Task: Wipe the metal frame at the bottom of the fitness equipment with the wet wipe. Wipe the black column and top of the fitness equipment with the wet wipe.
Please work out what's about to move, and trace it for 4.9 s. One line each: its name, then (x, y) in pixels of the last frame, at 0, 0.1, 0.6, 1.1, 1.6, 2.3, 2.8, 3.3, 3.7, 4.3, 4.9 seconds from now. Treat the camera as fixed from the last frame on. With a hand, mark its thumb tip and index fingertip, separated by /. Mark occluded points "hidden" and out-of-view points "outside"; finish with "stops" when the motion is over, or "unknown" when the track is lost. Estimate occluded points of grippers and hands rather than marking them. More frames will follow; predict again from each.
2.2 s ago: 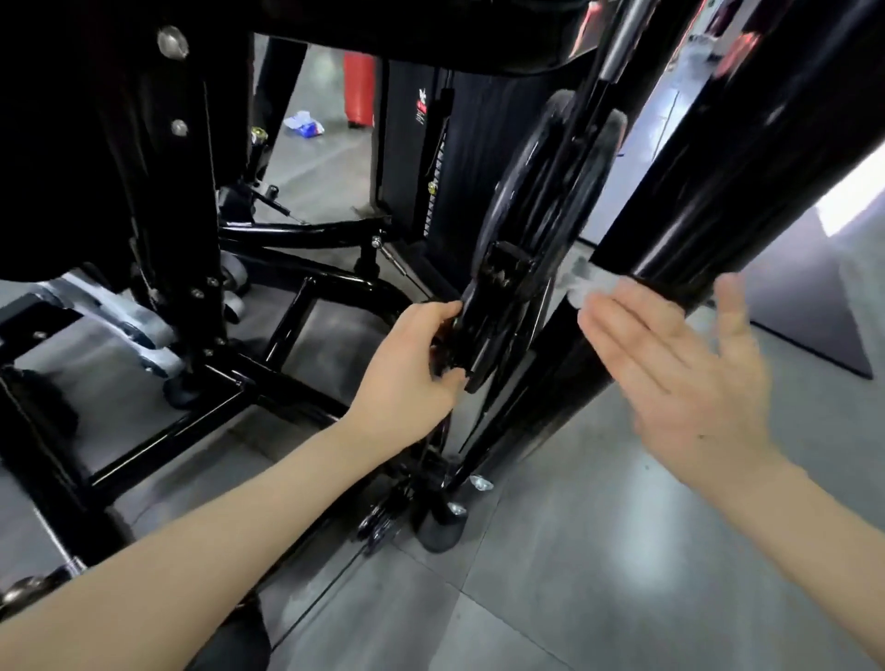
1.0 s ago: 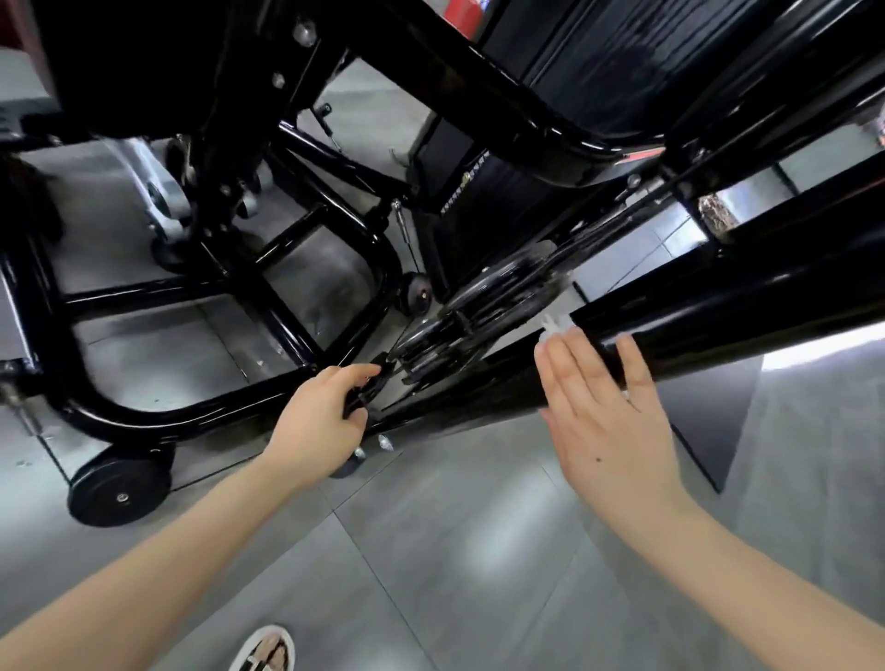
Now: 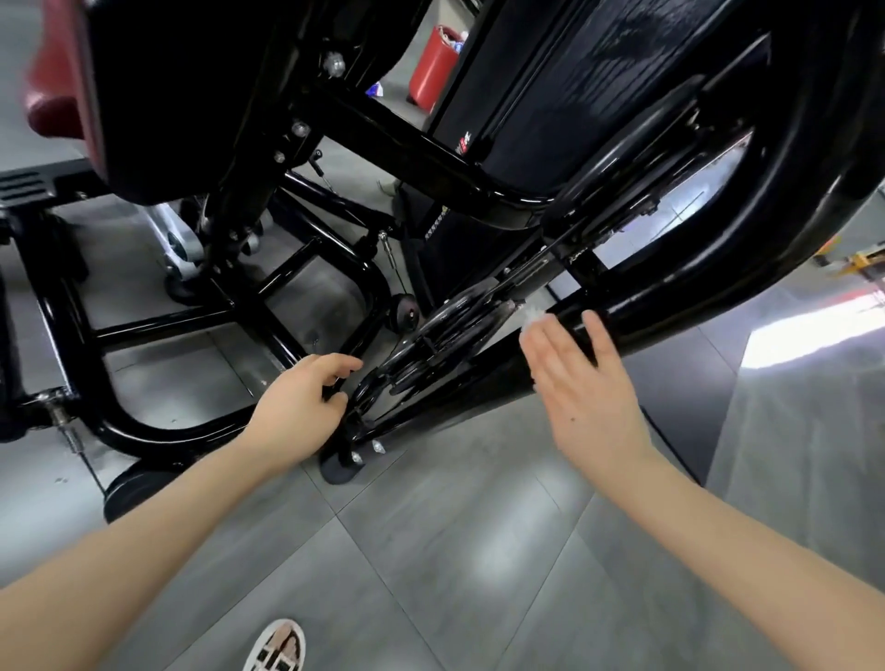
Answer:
white wet wipe: (534, 318) (548, 305) (444, 372) (391, 410) (390, 411) (352, 440) (376, 446) (425, 451) (462, 604) (727, 650) outside
left hand: (339, 390)/(362, 358) (350, 393)/(373, 361) (364, 427)/(375, 402) (348, 478)/(354, 455) (334, 494)/(343, 473) (342, 496)/(338, 474) (344, 504)/(346, 483) (341, 532)/(346, 509) (440, 612)/(439, 596) outside outside
right hand: (549, 378)/(535, 318) (561, 370)/(553, 308) (445, 412)/(433, 376) (403, 437)/(396, 408) (391, 443)/(398, 414) (362, 461)/(360, 444) (410, 455)/(381, 450) (449, 441)/(432, 441) (452, 552)/(436, 584) (709, 604)/(719, 621) outside

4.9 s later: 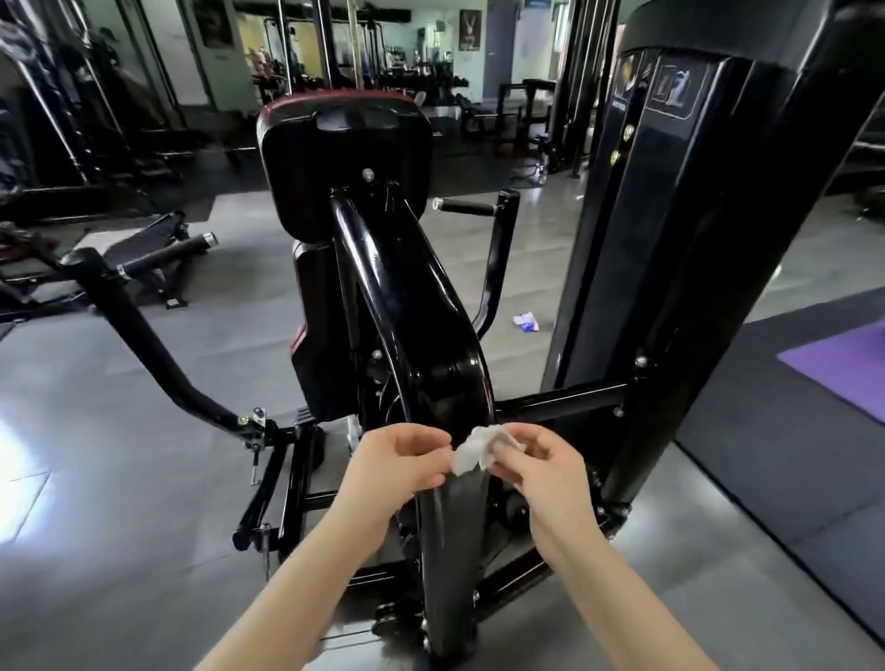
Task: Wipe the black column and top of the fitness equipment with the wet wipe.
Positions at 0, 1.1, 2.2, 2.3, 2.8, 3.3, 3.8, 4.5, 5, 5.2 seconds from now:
white wet wipe: (481, 447) (379, 219) (380, 221) (409, 280) (431, 356) (441, 392) (496, 405) (474, 516) (471, 530) (487, 529)
left hand: (451, 451)/(451, 441) (354, 263)/(349, 250) (326, 254)/(337, 230) (340, 256)/(352, 234) (378, 293)/(380, 265) (397, 307)/(404, 309) (421, 398)/(438, 398) (438, 449)/(452, 450) (448, 462)/(461, 458) (450, 478)/(459, 471)
right hand: (493, 439)/(492, 429) (371, 248)/(368, 215) (386, 240)/(367, 228) (423, 301)/(399, 286) (450, 384)/(425, 369) (445, 422)/(427, 388) (471, 424)/(498, 392) (449, 504)/(476, 497) (455, 521)/(472, 513) (468, 524)/(492, 515)

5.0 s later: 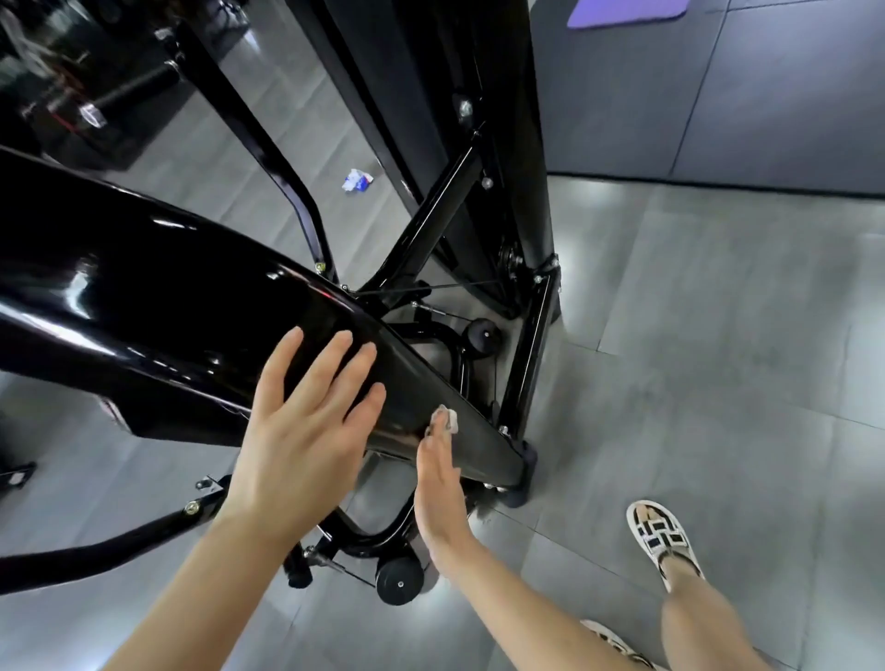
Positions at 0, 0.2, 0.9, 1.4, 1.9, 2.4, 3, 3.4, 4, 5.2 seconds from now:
white wet wipe: (448, 421) (462, 402) (481, 440) (525, 439) (514, 321) (419, 282) (389, 264) (349, 278) (465, 422) (486, 470)
left hand: (353, 402)/(366, 380) (374, 412)/(380, 391) (389, 403)/(398, 389) (402, 421)/(409, 390) (444, 426)/(430, 393) (428, 393)/(416, 361) (443, 334)/(442, 358) (542, 411)/(532, 403) (521, 444)/(501, 444) (527, 466)/(509, 470)
right hand: (426, 430)/(437, 403) (442, 417)/(456, 386) (469, 433)/(476, 424) (525, 422)/(514, 434) (516, 313)/(508, 326) (414, 267)/(406, 288) (393, 264)/(366, 269) (365, 266)/(342, 274) (466, 386)/(467, 424) (494, 451)/(484, 465)

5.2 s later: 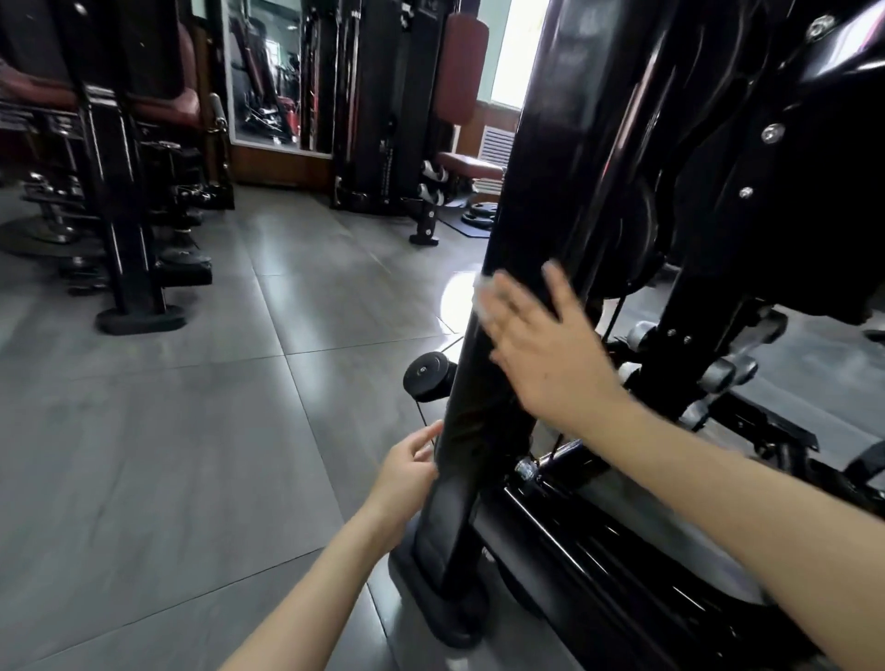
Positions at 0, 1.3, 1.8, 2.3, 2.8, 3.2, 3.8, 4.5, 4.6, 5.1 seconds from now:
white wet wipe: (483, 288) (415, 470) (420, 529) (555, 553) (545, 492) (645, 598) outside outside outside outside
left hand: (436, 471)/(452, 421) (352, 587)/(379, 549) (385, 572)/(398, 528) (395, 560)/(422, 517) (409, 553)/(441, 522) (451, 563)/(485, 532) (541, 631)/(586, 586) (579, 654)/(604, 598) (580, 661)/(604, 597) (508, 664)/(576, 618)
right hand: (501, 346)/(490, 296) (417, 524)/(404, 474) (430, 580)/(411, 532) (550, 570)/(560, 558) (539, 535)/(542, 502) outside/(650, 605) outside outside outside outside

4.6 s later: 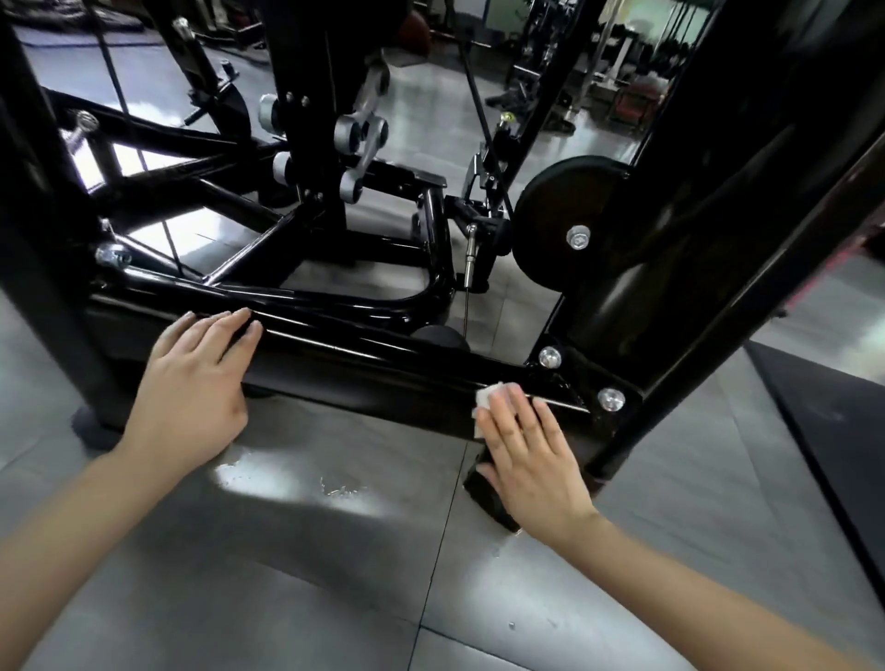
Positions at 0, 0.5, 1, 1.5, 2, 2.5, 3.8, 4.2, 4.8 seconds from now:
white wet wipe: (488, 403) (380, 392) (304, 367) (193, 350) (184, 356) (172, 326) (392, 340) (544, 396) (603, 323)
left hand: (225, 378)/(243, 327) (175, 423)/(226, 356) (26, 358)/outside (29, 357)/outside (40, 400)/(45, 299) (27, 408)/(41, 309) (331, 370)/(342, 339) (424, 373)/(430, 347) (440, 389)/(455, 364)
right hand: (480, 453)/(482, 393) (400, 435)/(378, 386) (326, 414)/(296, 358) (231, 395)/(182, 338) (218, 385)/(178, 339) (202, 372)/(160, 312) (377, 401)/(396, 334) (572, 400)/(551, 385) (652, 348)/(608, 303)

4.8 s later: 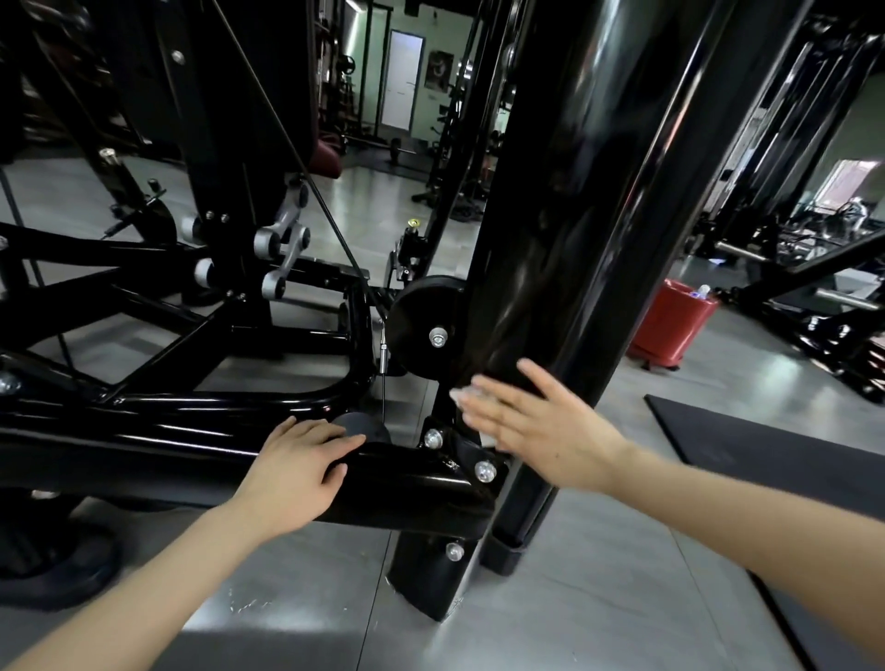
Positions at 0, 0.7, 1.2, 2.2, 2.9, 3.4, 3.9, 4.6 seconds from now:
white wet wipe: (467, 405) (535, 199) (522, 342) outside outside hidden hidden outside
left hand: (337, 479)/(353, 453) (393, 374)/(399, 357) (527, 272)/(496, 210) (480, 181)/(518, 90) outside outside outside outside
right hand: (509, 422)/(467, 388) (546, 243)/(528, 188) (552, 353)/(516, 309) outside outside unknown

